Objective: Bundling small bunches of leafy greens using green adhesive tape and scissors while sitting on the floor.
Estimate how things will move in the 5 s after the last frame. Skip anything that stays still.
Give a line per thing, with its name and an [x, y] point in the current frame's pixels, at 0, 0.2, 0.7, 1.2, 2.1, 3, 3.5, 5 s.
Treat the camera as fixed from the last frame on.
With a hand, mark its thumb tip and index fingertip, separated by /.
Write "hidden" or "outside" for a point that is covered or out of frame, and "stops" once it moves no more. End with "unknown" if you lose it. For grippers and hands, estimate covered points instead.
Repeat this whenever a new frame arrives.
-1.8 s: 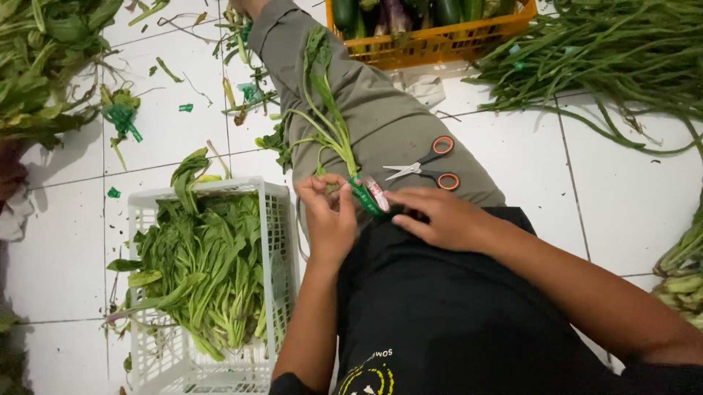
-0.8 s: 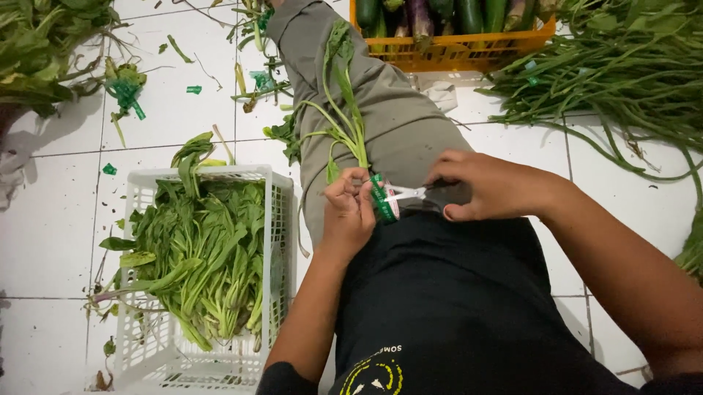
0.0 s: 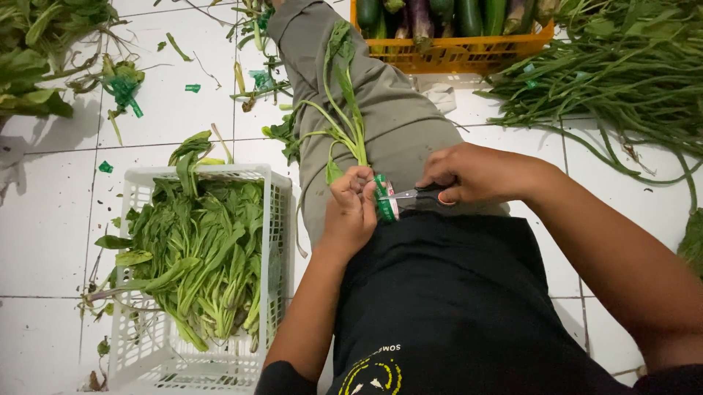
green tape roll: [386, 197] [382, 199] [370, 194] [371, 195] [372, 193] [372, 193] [370, 190] hidden
orange and black scissors: [423, 194] [420, 195] [437, 172] [436, 166] stops
cut strip of green tape: hidden hidden [367, 174] [393, 185] [401, 187] [423, 159] [420, 163] [430, 166]
small bunch of leafy greens: [354, 115] [354, 115] [354, 115] [354, 115] [354, 115] [354, 115] [354, 115] [370, 127]
left hand: [372, 182]/[358, 185] [364, 175]/[350, 172] [371, 183]/[344, 179] [375, 200]/[345, 187] [391, 209]/[361, 189] [233, 232]/[216, 233] [361, 193]/[343, 188] [375, 150]/[388, 147]
right hand: [448, 200]/[429, 193] [446, 218]/[424, 188] [454, 192]/[452, 191] [416, 202]/[416, 180] [418, 199]/[418, 202] [426, 181]/[431, 169] [426, 183]/[430, 176] [432, 185]/[439, 177]

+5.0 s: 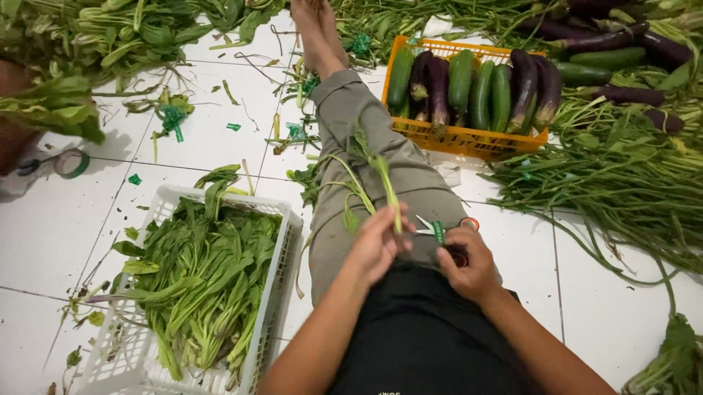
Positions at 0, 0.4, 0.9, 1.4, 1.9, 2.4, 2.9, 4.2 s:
cut strip of green tape: [438, 232] [426, 235] [416, 243] [411, 241] [408, 243] [405, 243] [402, 241] [400, 255]
small bunch of leafy greens: [388, 189] [384, 210] [400, 220] [406, 221] [411, 217] [400, 217] [399, 217] [399, 232]
left hand: [392, 209]/[403, 208] [394, 237]/[407, 231] [402, 238]/[407, 234] [389, 232]/[413, 227] [402, 240]/[409, 231] [395, 237]/[406, 223] [396, 237]/[408, 221] [395, 241]/[421, 264]
right hand: [438, 249]/[445, 242] [438, 245]/[442, 244] [428, 242]/[432, 246] [419, 247]/[426, 250] [412, 248]/[419, 250] [416, 244]/[416, 246] [410, 242]/[410, 244] [417, 236]/[423, 230]

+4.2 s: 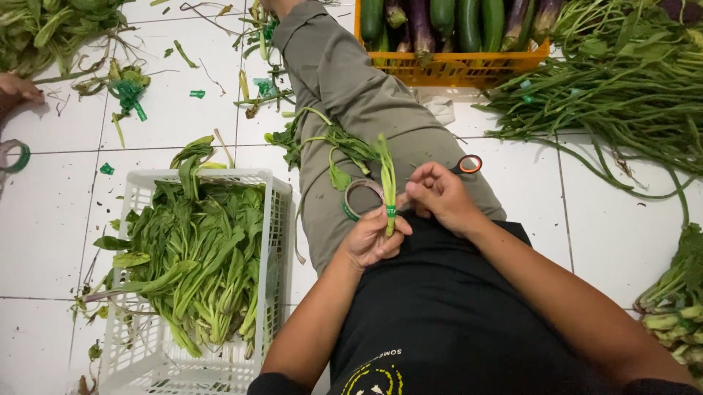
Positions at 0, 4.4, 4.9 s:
right hand: [408, 187]/[414, 178] outside outside

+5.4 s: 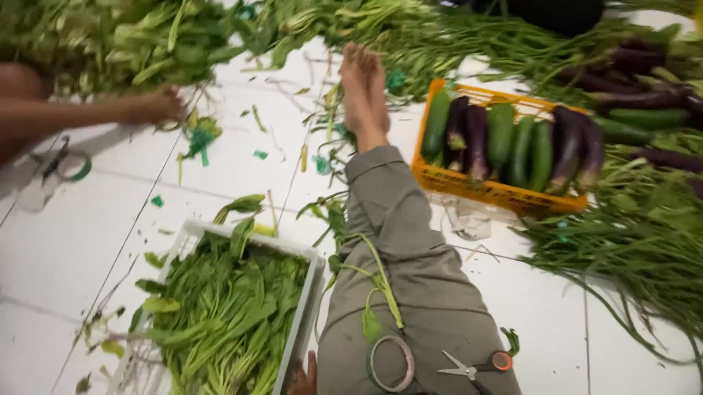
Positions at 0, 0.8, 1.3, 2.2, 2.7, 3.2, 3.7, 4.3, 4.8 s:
long-stemmed leafy sprig: [381, 285] [381, 285] [381, 285] [381, 285] [381, 285] [394, 308] [385, 310] [410, 304] [413, 191]
leafy sprig with purple root: [167, 337] [164, 353] [138, 340] [431, 277] [421, 255] [403, 261] stops
left hand: [327, 389]/[321, 385] [154, 338]/[141, 355] [119, 335]/[98, 334] [411, 336]/[421, 319] [386, 335]/[376, 319] [369, 326]/[365, 322] [367, 328]/[358, 313] [359, 322]/[348, 303] [354, 313]/[347, 297]
right hand: [381, 77]/[388, 64] [394, 100]/[381, 68] [371, 81]/[377, 63] [440, 305]/[425, 307] [435, 286]/[437, 254] [403, 341]/[413, 338] [403, 345]/[401, 331] [430, 331]/[428, 317] [439, 211]/[445, 189]

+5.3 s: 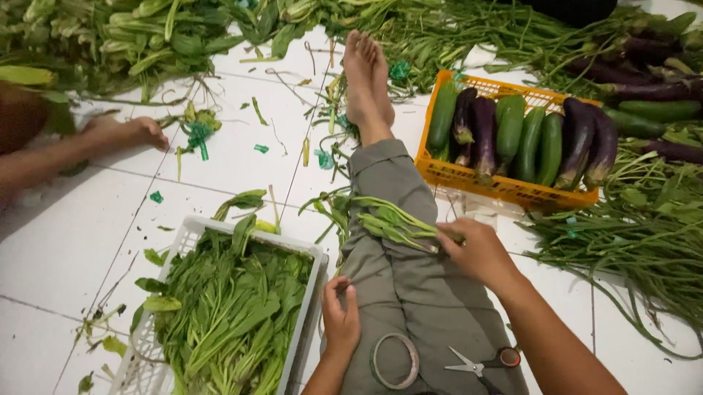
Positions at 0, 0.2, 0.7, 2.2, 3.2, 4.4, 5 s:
green tape roll: [394, 361] [394, 361] [394, 361] [394, 361] [410, 241] [404, 253] [410, 258]
orange and black scissors: [484, 369] [484, 369] [484, 369] [485, 376] [475, 377] [476, 368] [434, 372]
long-stemmed leafy sprig: [404, 219] [381, 192] [374, 190] [400, 207] stops
leafy sprig with purple root: [394, 234] [394, 234] [394, 234] [387, 301] [393, 297] stops
left hand: [352, 290]/[348, 279] [353, 292]/[349, 283] [354, 297]/[350, 287] [380, 322]/[371, 311] [386, 243]/[385, 230] [380, 255]/[382, 244] [384, 260]/[387, 247]
right hand: [441, 238]/[438, 225] [409, 194]/[405, 180] [427, 205]/[425, 190] outside/[499, 382] [424, 255]/[420, 242] [472, 381]/[474, 353] [431, 268]/[436, 248]

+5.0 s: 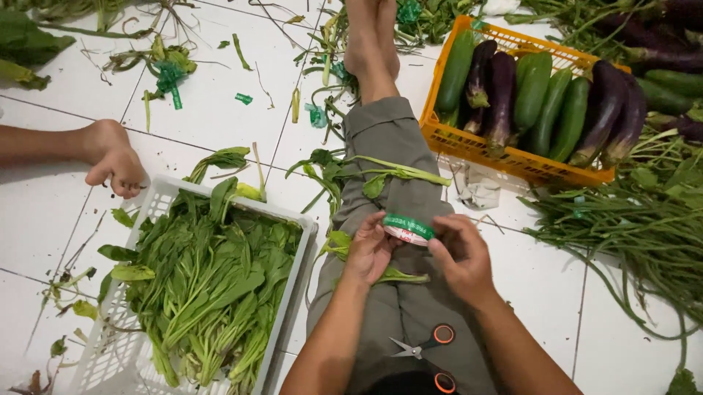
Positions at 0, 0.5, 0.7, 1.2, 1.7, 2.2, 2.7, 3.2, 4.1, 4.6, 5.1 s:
green tape roll: [408, 228] [400, 231] [397, 228] [392, 229] [394, 232] [397, 224] [397, 227] [379, 228] [398, 236] [399, 232] [398, 238]
left hand: [378, 226]/[381, 212] [370, 224]/[376, 209] [367, 222]/[375, 208] [367, 220]/[372, 204] [369, 216]/[378, 201] [371, 213]/[381, 200] [371, 213]/[380, 204] [351, 221]/[357, 208] [377, 219]/[387, 208] stops
right hand: [430, 241]/[437, 219] [421, 246]/[423, 222] [417, 245]/[416, 228] [403, 243]/[402, 253] [409, 253]/[403, 244] [410, 239]/[404, 240] [412, 249]/[410, 254] [420, 228]/[425, 226] [401, 262]/[396, 260] [409, 245]/[405, 265] [411, 259]/[401, 261]

